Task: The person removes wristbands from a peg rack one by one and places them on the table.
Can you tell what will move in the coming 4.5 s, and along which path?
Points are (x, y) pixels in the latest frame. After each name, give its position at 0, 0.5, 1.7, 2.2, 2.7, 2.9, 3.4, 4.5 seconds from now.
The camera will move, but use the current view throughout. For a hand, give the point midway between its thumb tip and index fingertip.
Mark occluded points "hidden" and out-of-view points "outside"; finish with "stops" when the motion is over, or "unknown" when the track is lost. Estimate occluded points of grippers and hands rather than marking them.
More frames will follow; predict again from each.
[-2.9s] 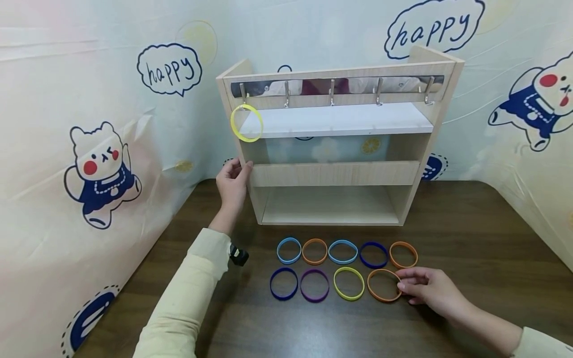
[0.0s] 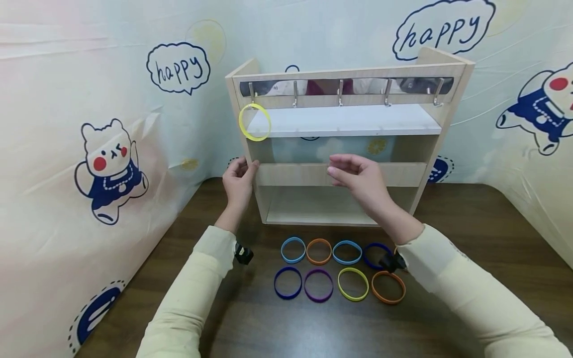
yellow wristband: (254, 122) (254, 122) (254, 122) (253, 123) (255, 117) (255, 115) (254, 117) (326, 165)
right hand: (321, 164) (292, 142) (256, 132) (255, 130) (259, 123) (260, 121) (262, 123) (333, 160)

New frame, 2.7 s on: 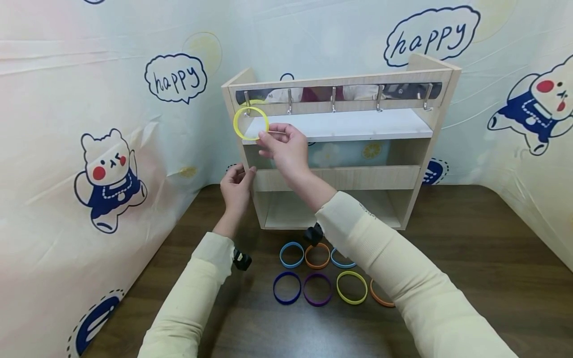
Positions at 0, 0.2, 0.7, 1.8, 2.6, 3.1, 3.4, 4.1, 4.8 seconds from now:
yellow wristband: (251, 123) (251, 122) (250, 124) (321, 169) (358, 208) (383, 228) (391, 242) (414, 268) (426, 287)
right hand: (254, 130) (255, 127) (257, 129) (328, 164) (364, 205) (389, 228) (397, 241) (423, 269) (436, 288)

